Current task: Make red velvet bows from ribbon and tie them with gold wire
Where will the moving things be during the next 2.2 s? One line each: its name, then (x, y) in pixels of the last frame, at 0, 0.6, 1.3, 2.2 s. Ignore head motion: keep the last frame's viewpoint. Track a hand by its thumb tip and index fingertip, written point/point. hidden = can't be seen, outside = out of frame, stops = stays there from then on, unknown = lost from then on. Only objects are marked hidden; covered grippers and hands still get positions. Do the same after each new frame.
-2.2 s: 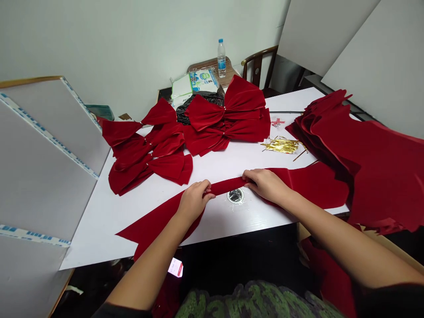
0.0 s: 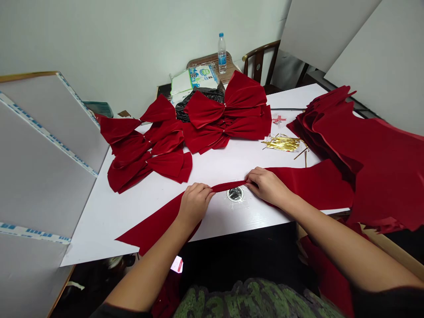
left hand: (213, 192)/(213, 193) (213, 193)/(207, 198) (230, 189)/(228, 186) (230, 186)/(230, 186)
right hand: (247, 183)/(248, 186) (248, 184)/(253, 185) (246, 182)/(244, 183) (235, 184)/(236, 184)

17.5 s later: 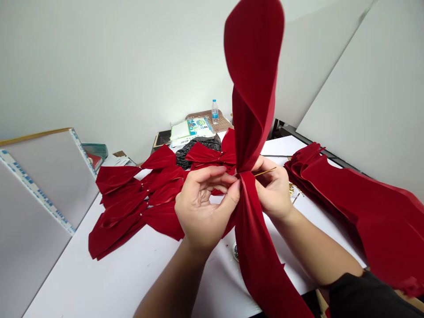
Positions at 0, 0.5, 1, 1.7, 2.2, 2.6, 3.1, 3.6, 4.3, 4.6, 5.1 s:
red velvet ribbon strip with notched ends: (235, 212) (231, 214) (233, 211) (234, 220) (237, 220) (236, 207) (237, 228) (233, 220) (262, 217) (237, 201) (238, 202)
red velvet bow loops: (245, 172) (241, 170) (236, 170) (229, 172) (233, 170) (240, 169) (223, 203) (225, 186) (232, 172) (237, 171) (241, 170)
gold wire tie: (258, 173) (254, 177) (252, 176) (244, 174) (246, 169) (242, 168) (223, 209) (228, 184) (230, 174) stops
left hand: (240, 180)/(225, 170) (233, 176)/(221, 163) (235, 176)/(222, 161) (235, 179)/(215, 162) (233, 177)/(215, 161) (228, 173)/(214, 158) (235, 202)/(237, 191) (226, 180)/(222, 180) (225, 175)/(226, 171) (226, 175)/(227, 174) (226, 176)/(228, 177)
right hand: (238, 177)/(244, 177) (232, 180)/(240, 174) (228, 182)/(238, 174) (226, 180)/(229, 175) (233, 175)/(231, 170) (236, 176)/(236, 169) (226, 206)/(222, 206) (228, 193)/(228, 192) (231, 174)/(227, 170) (234, 173)/(231, 171) (235, 171)/(233, 172)

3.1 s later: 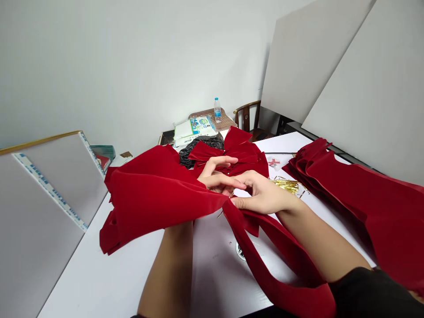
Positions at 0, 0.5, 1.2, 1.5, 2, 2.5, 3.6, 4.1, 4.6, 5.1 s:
red velvet ribbon strip with notched ends: (237, 225) (234, 218) (263, 215) (238, 199) (239, 200) (292, 249) (235, 199) (236, 198) (236, 194) hidden
red velvet bow loops: (224, 201) (226, 184) (232, 170) (238, 169) (241, 169) (240, 167) (237, 172) (235, 172) stops
gold wire tie: (224, 207) (229, 182) (230, 172) (231, 174) (231, 174) (231, 172) hidden hidden hidden hidden
left hand: (235, 200)/(237, 189) (227, 179)/(223, 179) (225, 173)/(227, 169) (227, 174)/(228, 172) (226, 174)/(228, 176) (230, 174)/(232, 173) (223, 178)/(235, 178) (224, 181)/(233, 179) (226, 181)/(231, 179) (228, 175)/(230, 177)
right hand: (226, 204)/(222, 204) (229, 191)/(229, 190) (232, 172)/(228, 168) (234, 171)/(231, 169) (236, 170)/(233, 171) (233, 172)/(232, 170) (227, 187)/(235, 185) (228, 186)/(237, 186) (228, 181)/(233, 183) (228, 175)/(229, 176)

